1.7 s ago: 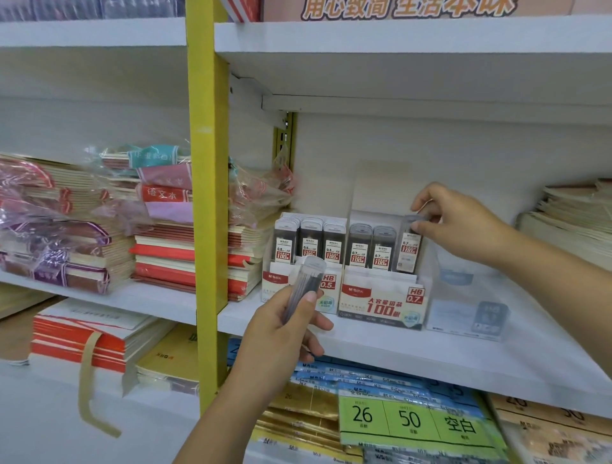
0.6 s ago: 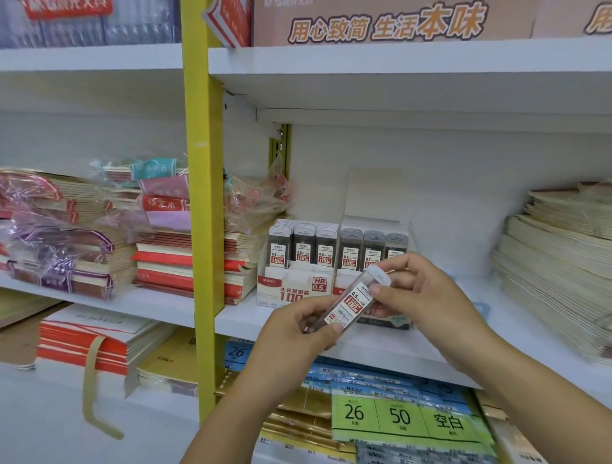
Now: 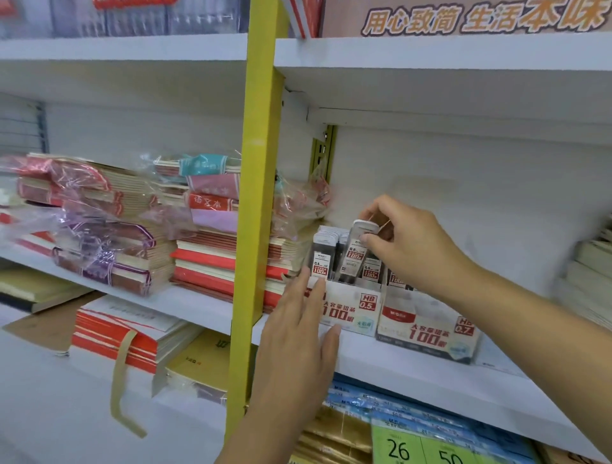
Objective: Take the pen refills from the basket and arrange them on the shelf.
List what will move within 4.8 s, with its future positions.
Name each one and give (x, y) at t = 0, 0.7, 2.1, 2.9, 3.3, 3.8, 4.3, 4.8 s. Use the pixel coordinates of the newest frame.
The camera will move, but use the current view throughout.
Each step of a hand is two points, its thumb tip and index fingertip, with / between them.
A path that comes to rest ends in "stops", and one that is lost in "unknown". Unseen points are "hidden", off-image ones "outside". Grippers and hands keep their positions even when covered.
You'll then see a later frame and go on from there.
pencil lead refill case with white cap: (356, 252) (344, 259) stops
bunch of lead refill cases: hidden hidden outside outside outside outside outside (385, 426)
left hand: (338, 322)/(322, 271) (342, 429)/(342, 383) outside outside outside outside outside (339, 435)/(338, 415)
right hand: (359, 233)/(358, 222) (399, 355)/(387, 351) outside outside outside outside outside (378, 434)/(380, 417)

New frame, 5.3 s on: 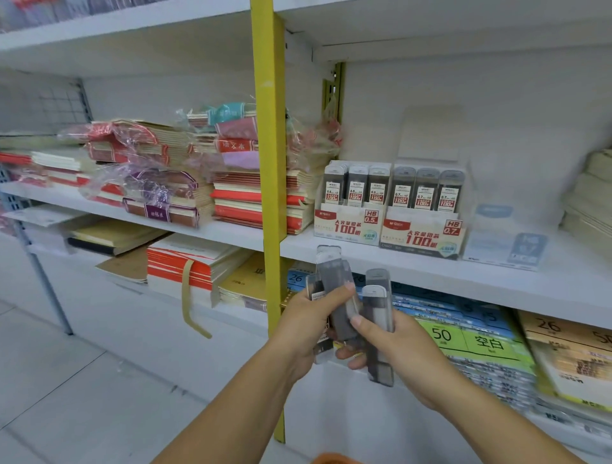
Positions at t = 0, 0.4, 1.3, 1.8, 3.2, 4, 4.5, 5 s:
bunch of lead refill cases: (327, 301) (332, 305) (329, 297) (341, 237) (348, 246) (287, 240) (302, 244) (325, 269)
pencil lead refill case with grey cap: hidden (391, 286) (365, 292) (462, 149) hidden hidden hidden (446, 192)
pencil lead refill case with white cap: hidden hidden hidden (363, 241) (406, 193) (356, 167) (353, 187) (356, 187)
left hand: (355, 286)/(350, 287) (335, 287)/(342, 282) (354, 286)/(346, 270) (357, 222)/(347, 214) (360, 219)/(357, 216) (296, 214)/(292, 211) (317, 220)/(318, 218) (347, 249)/(347, 248)
right hand: (350, 315)/(345, 312) (381, 277)/(367, 293) (357, 295)/(370, 236) (465, 138)/(471, 112) (415, 176)/(424, 154) (353, 146)/(350, 130) (342, 167)/(337, 161) (369, 224)/(361, 210)

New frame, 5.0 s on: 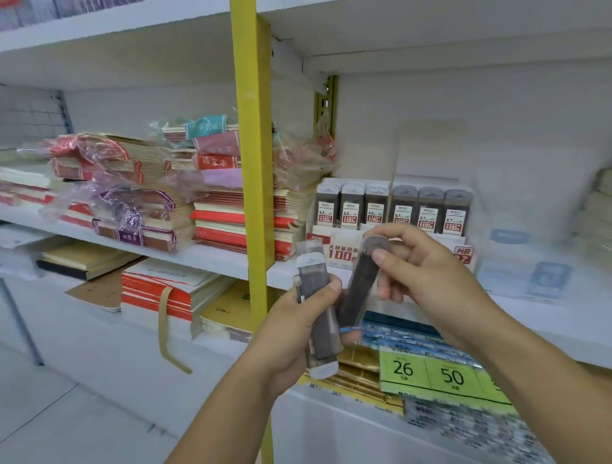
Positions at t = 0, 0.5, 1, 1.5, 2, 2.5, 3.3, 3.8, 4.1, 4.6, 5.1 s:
bunch of lead refill cases: (318, 306) (318, 296) (331, 267) (353, 265) (362, 279) (341, 267) (289, 261) (282, 266) (315, 276) hidden hidden
pencil lead refill case with grey cap: (361, 282) (381, 274) (461, 184) (459, 212) stops
pencil lead refill case with white cap: hidden hidden hidden hidden (384, 284) (393, 274) (358, 196) (349, 210) stops
pencil lead refill case with white cap: hidden hidden hidden hidden hidden hidden hidden (289, 280) (320, 305) (335, 280) (379, 200)
left hand: (344, 284)/(343, 280) (348, 289)/(339, 270) (349, 244)/(352, 263) (371, 256)/(376, 251) (397, 269)/(402, 261) (390, 295)/(372, 267) (304, 247)/(309, 237) (298, 241)/(306, 243) (345, 271)/(348, 261) (317, 266)/(317, 260) (302, 253)/(313, 242)
right hand: (369, 254)/(360, 238) (402, 253)/(400, 237) (492, 162)/(508, 148) (462, 190)/(460, 183) (394, 256)/(385, 231) (426, 231)/(413, 214) (355, 181)/(355, 162) (361, 194)/(355, 183) (333, 246)/(326, 255) (361, 278)/(352, 268) (378, 196)/(393, 141)

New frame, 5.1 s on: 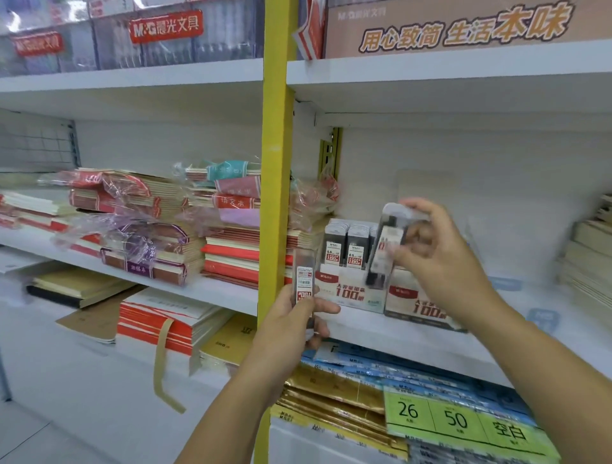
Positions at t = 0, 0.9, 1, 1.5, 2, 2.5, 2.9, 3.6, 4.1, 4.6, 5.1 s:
pencil lead refill case with white cap: (304, 287) (321, 283) (330, 286) (356, 314) (383, 242) (378, 252) hidden hidden hidden (374, 249) (374, 249)
bunch of lead refill cases: hidden hidden hidden hidden hidden hidden hidden outside outside outside (354, 451)
left hand: (313, 292)/(323, 281) (310, 288)/(313, 280) (322, 293)/(324, 281) (334, 293)/(336, 278) (359, 297)/(341, 251) (346, 306)/(339, 263) outside outside outside outside (389, 457)/(375, 426)
right hand: (386, 243)/(400, 198) (344, 239)/(334, 216) (337, 265)/(328, 242) (353, 312)/(344, 281) (381, 231)/(382, 211) (386, 231)/(376, 214) outside outside outside outside outside

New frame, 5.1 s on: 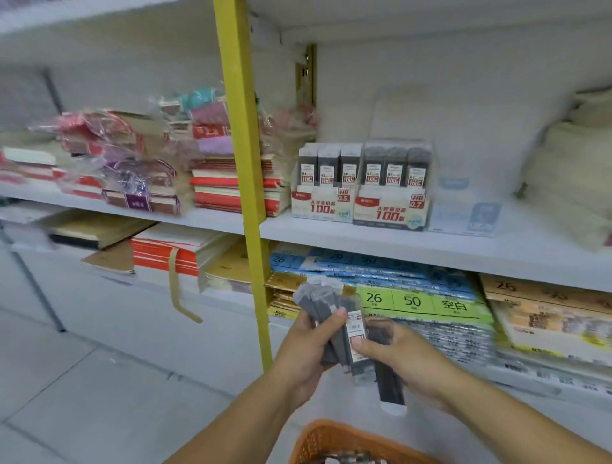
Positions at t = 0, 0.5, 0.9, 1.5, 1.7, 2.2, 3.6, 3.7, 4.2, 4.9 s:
bunch of lead refill cases: (323, 316) (308, 282) (311, 272) (308, 280) (305, 278) (300, 264) (287, 222) (288, 226) (282, 220) (310, 211)
bunch of lead refill cases: (373, 349) (373, 288) (360, 301) hidden hidden hidden hidden hidden hidden hidden
pencil lead refill case with white cap: hidden hidden hidden (372, 299) (358, 293) (352, 255) (346, 169) stops
pencil lead refill case with grey cap: hidden hidden hidden hidden hidden hidden (311, 228) (316, 236) (328, 233) (377, 153)
left hand: (347, 314)/(343, 301) (325, 270)/(324, 264) (339, 266)/(325, 253) (323, 269)/(317, 256) (325, 267)/(318, 254) (319, 248)/(311, 238) (306, 207)/(304, 200) (310, 210)/(309, 203) (309, 212)/(304, 203) (332, 197)/(323, 192)
right hand: (349, 340)/(340, 328) (349, 278)/(349, 262) (330, 285)/(329, 280) (346, 282)/(326, 258) (345, 284)/(332, 258) (369, 252)/(365, 240) (306, 216)/(298, 193) (312, 227)/(305, 191) (322, 213)/(311, 183) (377, 140)/(371, 118)

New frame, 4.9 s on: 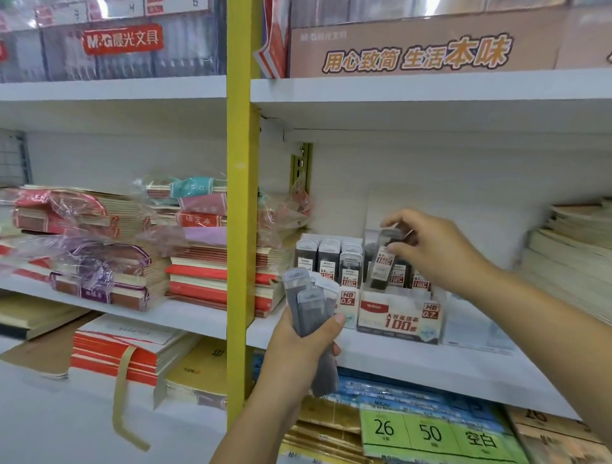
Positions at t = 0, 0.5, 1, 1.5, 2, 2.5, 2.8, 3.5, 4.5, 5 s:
bunch of lead refill cases: (313, 325) (310, 332) (325, 356) (323, 350) (303, 339) (279, 331) (284, 333) (322, 339) (305, 305) (318, 318)
pencil lead refill case with grey cap: (384, 260) (374, 268) (380, 269) (380, 269) (380, 269) (380, 269) (380, 269) (380, 269) hidden hidden
pencil lead refill case with white cap: hidden hidden (364, 331) (375, 336) (401, 252) (351, 269) stops
pencil lead refill case with grey cap: hidden hidden hidden hidden hidden hidden hidden (344, 342) (383, 256) (375, 261)
left hand: (340, 310)/(327, 301) (338, 326)/(327, 316) (360, 341)/(352, 331) (350, 345)/(344, 327) (326, 324)/(322, 327) (295, 318)/(302, 311) (305, 319)/(301, 306) (342, 334)/(342, 331) (311, 301)/(319, 302) (328, 310)/(330, 297)
right hand: (384, 247)/(379, 226) (379, 254)/(365, 245) (385, 297)/(378, 288) (384, 303)/(384, 288) (422, 233)/(429, 223) (345, 248)/(344, 243) (353, 255)/(348, 242) (362, 304)/(353, 305) (389, 238)/(387, 223) (369, 268)/(357, 256)

